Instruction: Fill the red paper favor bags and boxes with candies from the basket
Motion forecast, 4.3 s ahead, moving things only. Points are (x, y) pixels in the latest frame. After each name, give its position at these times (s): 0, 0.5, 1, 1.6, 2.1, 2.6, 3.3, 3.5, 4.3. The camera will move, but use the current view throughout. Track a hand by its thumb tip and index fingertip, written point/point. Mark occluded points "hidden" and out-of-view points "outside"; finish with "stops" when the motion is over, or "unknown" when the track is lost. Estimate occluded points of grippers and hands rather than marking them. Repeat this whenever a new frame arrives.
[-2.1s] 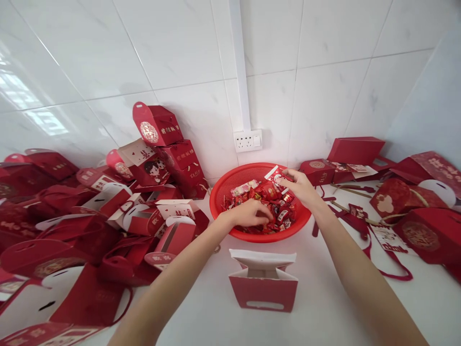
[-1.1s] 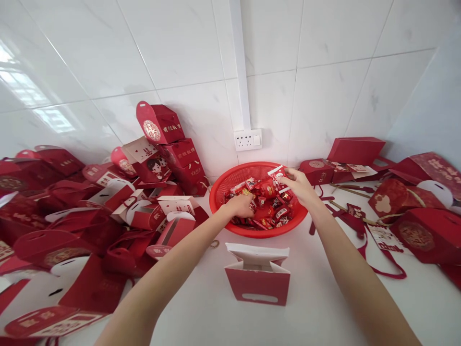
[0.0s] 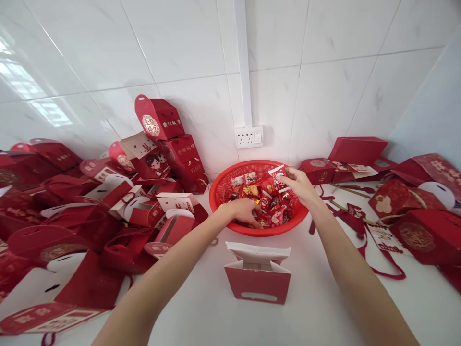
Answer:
small red wrapped candy: hidden hidden hidden hidden hidden (256, 188) (258, 185) (262, 188) (274, 188)
left hand: (260, 229)/(261, 220) (256, 229)/(257, 225) (257, 202)/(261, 195) (260, 202)/(267, 191) (256, 217)/(271, 196) (255, 199)/(263, 182) (251, 189)/(266, 181) (257, 195)/(270, 181) unknown
right hand: (275, 178)/(274, 174) (275, 178)/(274, 174) (274, 178)/(273, 174) (274, 179)/(273, 177) (274, 179)/(275, 178) (271, 182)/(271, 180) (263, 180)/(264, 178) (264, 189)/(264, 177) (268, 182)/(268, 178)

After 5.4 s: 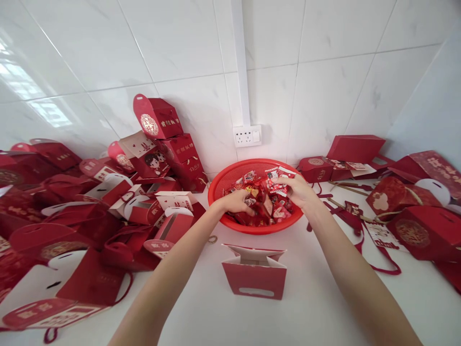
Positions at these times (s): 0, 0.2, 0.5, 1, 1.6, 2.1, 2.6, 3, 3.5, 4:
red and white candy packet: (285, 177) (285, 176) (285, 177) (285, 176) (281, 179) (281, 179) (287, 174) (287, 175) (289, 171) (309, 164)
red candy with round white label: hidden (249, 187) (247, 185) (246, 183) (255, 187) (256, 188) (261, 184) (261, 185) (262, 177) (269, 179)
left hand: (253, 214)/(255, 206) (259, 198)/(260, 187) (260, 197)/(256, 186) (258, 186)/(254, 189) (259, 182)/(252, 193) (260, 185)/(258, 193) (250, 195)/(250, 203) (239, 213)/(247, 215) (236, 217)/(242, 215) (239, 203)/(248, 194)
right hand: (270, 182)/(273, 175) (270, 181)/(273, 175) (270, 182)/(272, 175) (270, 182)/(272, 175) (266, 189)/(264, 178) (265, 189)/(264, 176) (271, 181)/(273, 172) (270, 181)/(273, 172) (271, 174)/(274, 167) (283, 166)/(285, 157)

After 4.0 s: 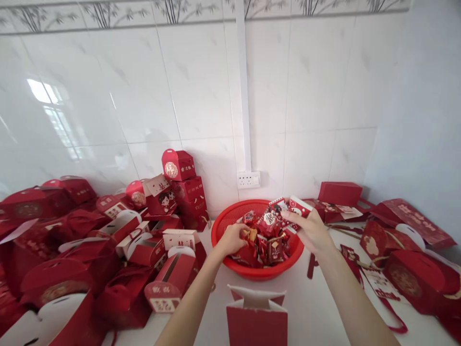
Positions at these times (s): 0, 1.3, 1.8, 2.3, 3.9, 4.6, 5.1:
red paper favor bag with window: (257, 321) (257, 321) (257, 321) (257, 321) (259, 313) (259, 311) (258, 308)
red and white candy packet: (299, 210) (305, 211) (291, 218) (296, 221) (278, 263) (273, 253) (267, 249)
orange-red wrapped candy: hidden (257, 225) (258, 229) (259, 237) (257, 285) hidden hidden
left hand: (242, 242)/(250, 233) (253, 231)/(249, 216) (256, 237)/(256, 224) (254, 242)/(257, 230) (250, 305)/(260, 284) (251, 301)/(259, 273) (251, 299)/(258, 271)
right hand: (281, 211)/(282, 202) (283, 218)/(288, 210) (268, 225)/(271, 216) (271, 227)/(276, 217) (267, 273)/(263, 268) (252, 265)/(260, 257) (260, 238)/(259, 243)

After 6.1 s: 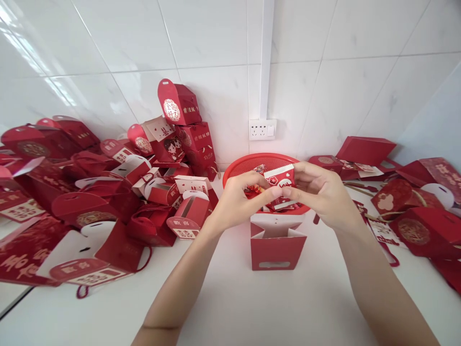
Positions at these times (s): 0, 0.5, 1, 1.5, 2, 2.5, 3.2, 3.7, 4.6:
red and white candy packet: (280, 185) (277, 180) (280, 182) (285, 183) (287, 187) (284, 194) (277, 207) (276, 208) hidden
left hand: (283, 189)/(271, 201) (278, 180)/(269, 193) (272, 177)/(266, 195) (276, 179)/(275, 199) (279, 188)/(283, 179) (275, 179)/(273, 184) (265, 223)/(273, 231) (265, 231)/(278, 220) (266, 233)/(282, 219)
right hand: (279, 190)/(278, 176) (284, 189)/(278, 176) (286, 186)/(278, 175) (284, 200)/(271, 180) (284, 194)/(273, 186) (283, 195)/(272, 192) (284, 212)/(277, 206) (284, 211)/(277, 207) (276, 231)/(272, 242)

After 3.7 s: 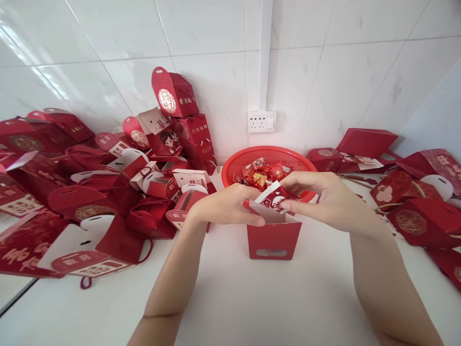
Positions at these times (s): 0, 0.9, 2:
red paper favor bag with window: (273, 234) (271, 232) (272, 184)
left hand: (264, 223)/(276, 212) (265, 224)/(281, 211) (252, 142)/(262, 139)
right hand: (283, 203)/(276, 199) (275, 222)/(271, 233) (314, 162)/(313, 133)

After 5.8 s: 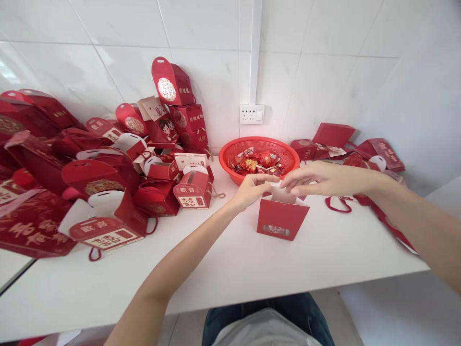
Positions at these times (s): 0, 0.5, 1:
left hand: (272, 189)/(281, 181) (275, 196)/(279, 170) (273, 191)/(279, 185)
right hand: (291, 193)/(282, 195) (304, 194)/(295, 189) (300, 192)/(293, 189)

